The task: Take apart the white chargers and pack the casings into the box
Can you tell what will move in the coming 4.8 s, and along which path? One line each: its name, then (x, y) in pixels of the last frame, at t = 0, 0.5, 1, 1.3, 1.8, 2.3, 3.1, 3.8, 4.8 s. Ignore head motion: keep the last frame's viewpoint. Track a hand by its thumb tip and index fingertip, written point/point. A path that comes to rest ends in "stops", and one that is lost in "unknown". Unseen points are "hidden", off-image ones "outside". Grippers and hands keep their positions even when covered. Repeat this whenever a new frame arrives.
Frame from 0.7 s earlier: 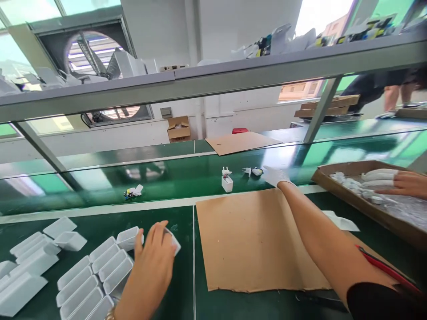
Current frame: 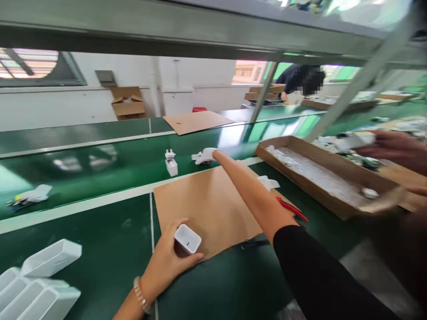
white charger casing: (187, 239) (183, 254) (196, 262) (195, 267) (196, 270) (199, 272) (200, 274) (201, 281) (204, 270)
circuit board with white plug cap: (204, 156) (220, 236) (219, 253) (214, 265) (210, 275) (213, 276) (216, 281) (219, 293) (194, 260)
left hand: (198, 250)/(189, 222) (193, 248)/(177, 231) (208, 267)/(197, 238) (211, 275)/(201, 242) (217, 279)/(204, 245) (216, 275)/(205, 249) (221, 285)/(206, 248) (220, 283)/(208, 253) (196, 254)/(196, 242)
right hand: (200, 150)/(206, 162) (202, 253)/(189, 214) (205, 279)/(203, 229) (206, 288)/(204, 243) (205, 297)/(201, 252) (208, 281)/(201, 255) (206, 294)/(201, 261) (215, 292)/(204, 290) (200, 264)/(199, 234)

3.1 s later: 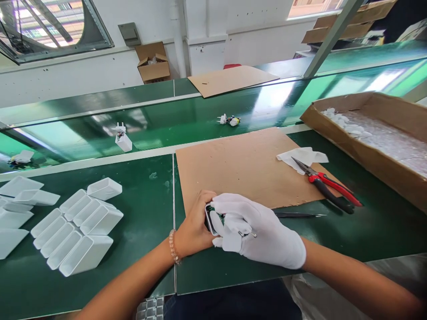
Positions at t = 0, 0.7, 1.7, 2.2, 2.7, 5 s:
white charger casing: (213, 220) (214, 224) (219, 213) (227, 233) (235, 254) hidden
circuit board with white plug cap: (228, 228) (230, 237) (210, 204) (221, 222) (232, 241) hidden
circuit board with white plug cap: (230, 120) (230, 120) (230, 120) (230, 120) (230, 120) (138, 142)
left hand: (234, 234)/(222, 202) (232, 232)/(223, 206) (211, 204)/(212, 197) (164, 186)/(184, 175) (182, 182)/(193, 183) (136, 144)/(131, 146)
right hand: (218, 236)/(216, 209) (226, 235)/(216, 230) (215, 214)/(216, 189) unknown

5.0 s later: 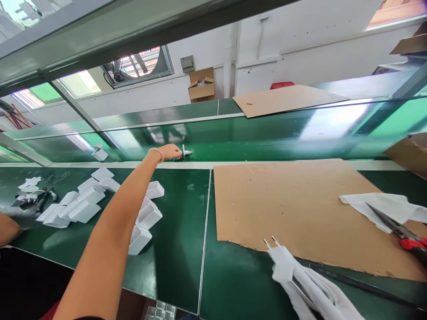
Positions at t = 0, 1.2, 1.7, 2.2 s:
white charger casing: hidden hidden (344, 313) (342, 304)
circuit board with white plug cap: hidden hidden (335, 286) (314, 261)
circuit board with white plug cap: (183, 154) (192, 171) (223, 284) (223, 284)
left hand: (181, 155)/(176, 156) (194, 179)/(199, 183) (217, 319)/(208, 247) (205, 278)/(207, 247)

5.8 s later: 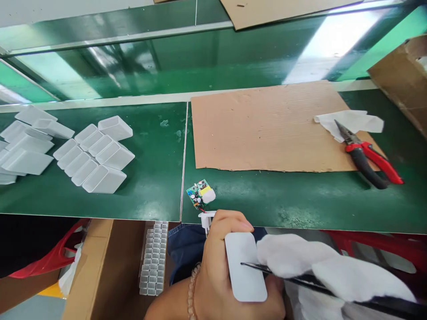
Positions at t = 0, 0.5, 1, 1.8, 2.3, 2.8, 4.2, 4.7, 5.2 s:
white charger casing: (245, 267) (239, 270) (204, 99) (276, 114) (227, 43) (194, 60) hidden hidden hidden
circuit board with white plug cap: hidden hidden hidden hidden (217, 40) (185, 52) hidden hidden hidden
circuit board with white plug cap: (202, 197) (202, 197) (202, 197) (202, 197) (202, 197) (202, 197) hidden hidden (278, 222)
left hand: (270, 281)/(251, 234) (276, 265)/(242, 235) (204, 129)/(203, 89) (258, 166)/(279, 98) (243, 75)/(233, 84) unknown

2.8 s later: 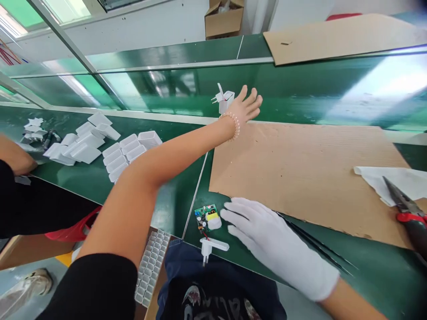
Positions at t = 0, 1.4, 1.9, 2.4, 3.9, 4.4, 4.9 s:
circuit board with white plug cap: (208, 221) hidden hidden (290, 278) (285, 269) (296, 286) (268, 233)

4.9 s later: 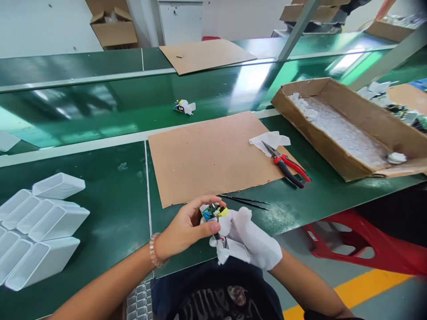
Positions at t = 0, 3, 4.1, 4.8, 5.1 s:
circuit board with white plug cap: (217, 220) (299, 208) (217, 160) (218, 154) (219, 150)
white charger casing: (59, 186) (195, 220) (180, 221) (185, 223) (187, 223)
left hand: (222, 227)/(223, 204) (205, 221)/(199, 209) (207, 236)/(203, 202) unknown
right hand: (236, 204)/(207, 225) (292, 167)/(261, 174) unknown

